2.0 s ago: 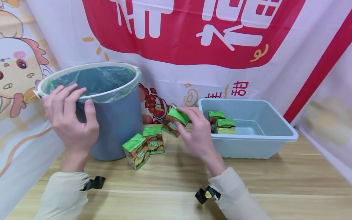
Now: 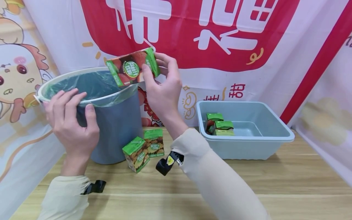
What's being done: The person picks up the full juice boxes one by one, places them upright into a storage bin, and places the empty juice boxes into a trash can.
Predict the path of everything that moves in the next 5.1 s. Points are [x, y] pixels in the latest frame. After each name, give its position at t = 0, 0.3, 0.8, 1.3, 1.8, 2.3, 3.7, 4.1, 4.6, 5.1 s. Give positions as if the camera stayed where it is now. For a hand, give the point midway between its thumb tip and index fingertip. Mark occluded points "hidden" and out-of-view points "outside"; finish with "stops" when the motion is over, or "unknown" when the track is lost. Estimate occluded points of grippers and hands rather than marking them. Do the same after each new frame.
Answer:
green and red juice box: [132, 68] [125, 70] [112, 82] [113, 85] [113, 86] [113, 87] hidden hidden hidden hidden
right hand: [147, 60] [136, 61] [119, 76] [115, 81] [114, 84] [115, 85] [138, 101] [149, 121] [151, 132] [154, 134]

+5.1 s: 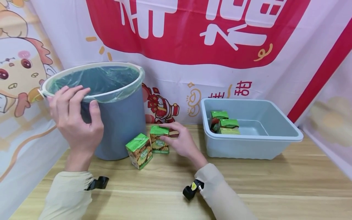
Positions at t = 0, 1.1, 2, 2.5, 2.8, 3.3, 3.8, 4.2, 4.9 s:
green pineapple juice box: [159, 139] [160, 116] [154, 72] [137, 56] [129, 63] [116, 75] [116, 79] [117, 80] [118, 83]
right hand: [157, 131] [163, 106] [168, 62] [153, 49] [138, 55] [122, 71] [121, 76] stops

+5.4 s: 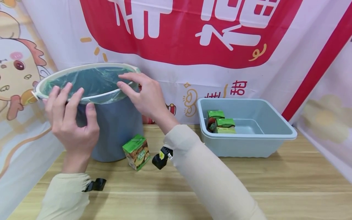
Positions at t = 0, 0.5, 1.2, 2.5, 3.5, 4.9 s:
green pineapple juice box: [136, 153] [136, 153] [136, 153] [134, 155] [142, 141] [145, 93]
right hand: [117, 81] [128, 90] [138, 122] [131, 143] [143, 128] [154, 80]

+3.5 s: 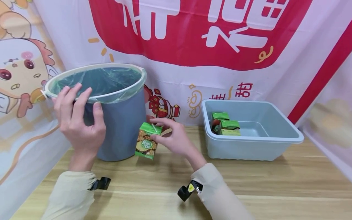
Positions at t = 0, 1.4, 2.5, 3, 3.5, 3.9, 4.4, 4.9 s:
green pineapple juice box: [147, 141] [152, 94] [131, 62] [119, 68] [113, 80] [116, 81] [119, 82] hidden
right hand: [148, 128] [160, 81] [143, 50] [127, 61] [121, 77] [121, 80] [120, 82] [120, 86]

